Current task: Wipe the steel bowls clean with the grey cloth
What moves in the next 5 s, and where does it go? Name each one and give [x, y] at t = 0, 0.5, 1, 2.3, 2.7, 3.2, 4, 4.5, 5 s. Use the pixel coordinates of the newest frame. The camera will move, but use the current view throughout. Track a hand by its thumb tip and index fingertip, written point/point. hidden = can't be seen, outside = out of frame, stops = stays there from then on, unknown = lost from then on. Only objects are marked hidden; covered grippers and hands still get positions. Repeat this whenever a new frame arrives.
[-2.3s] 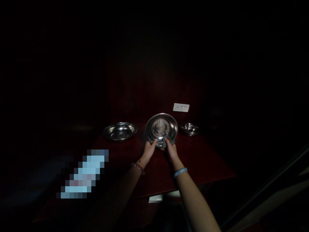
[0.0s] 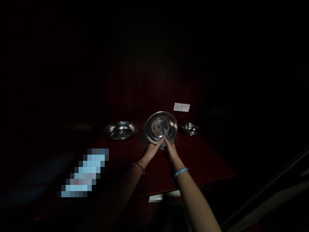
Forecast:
left hand: [162, 140]/[161, 136] [161, 141]/[161, 136] [160, 141]/[161, 137] [155, 136]/[156, 136] [161, 142]/[161, 139] [159, 139]/[158, 135] [151, 135]/[154, 136] [154, 137]/[156, 138] [159, 138]/[158, 135]

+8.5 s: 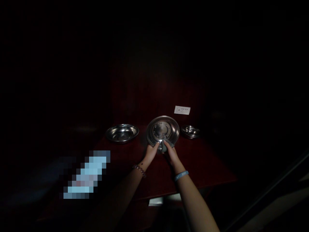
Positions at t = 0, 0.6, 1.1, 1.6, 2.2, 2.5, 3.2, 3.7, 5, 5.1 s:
round steel bowl: [163, 132] [163, 132] [163, 132] [166, 132] [166, 132] [166, 132] [165, 132] [163, 133] [167, 142] [167, 142]
grey cloth: [165, 146] [164, 146] [166, 146] [167, 144] [165, 145] [168, 144] [168, 144] [173, 143] [173, 138] [174, 139]
right hand: [164, 141]/[163, 140] [164, 141]/[163, 140] [166, 141]/[166, 139] [169, 141]/[169, 139] [167, 141]/[167, 137] [169, 140]/[169, 137] [168, 140]/[167, 137] [172, 140]/[172, 139] [173, 142]/[176, 137] [173, 143]/[175, 136]

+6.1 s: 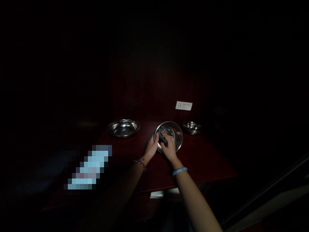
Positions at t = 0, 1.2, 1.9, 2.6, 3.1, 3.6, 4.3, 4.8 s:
round steel bowl: [168, 137] [167, 137] [167, 135] [166, 135] [171, 139] [169, 135] [162, 131] [165, 131]
grey cloth: [164, 137] [175, 133] [166, 133] [173, 133] [170, 135] [174, 133] [164, 138] [161, 143]
left hand: [158, 135]/[161, 133] [155, 133]/[158, 133] [156, 133]/[158, 130] [154, 133]/[156, 131] [158, 134]/[162, 133] [156, 133]/[158, 130] [151, 132]/[151, 127] [154, 133]/[154, 127]
right hand: [163, 144]/[161, 132] [174, 139]/[176, 129] [167, 143]/[164, 130] [173, 142]/[171, 129] [171, 143]/[165, 130] [172, 141]/[171, 129] [166, 145]/[161, 138] [165, 145]/[158, 138]

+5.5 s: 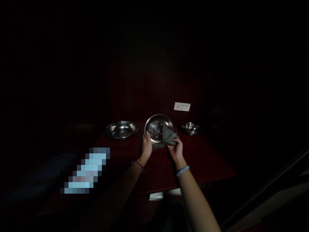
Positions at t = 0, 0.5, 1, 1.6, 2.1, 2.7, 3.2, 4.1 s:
round steel bowl: [159, 130] [154, 129] [156, 129] [161, 130] [168, 129] [165, 129] [159, 123] [154, 134]
grey cloth: [169, 136] [175, 136] [166, 148] [166, 148] [166, 148] [166, 148] [166, 148] [178, 135]
left hand: [147, 132]/[148, 129] [149, 137]/[144, 130] [150, 136]/[147, 131] [154, 136]/[153, 133] [164, 142]/[159, 130] [163, 145]/[168, 143] [161, 135]/[162, 134] [144, 131]/[148, 129]
right hand: [173, 140]/[173, 136] [178, 141]/[178, 137] [179, 138]/[178, 134] [170, 138]/[168, 136] [176, 139]/[174, 134] [175, 137]/[173, 134] [170, 136]/[166, 133] [180, 138]/[180, 136]

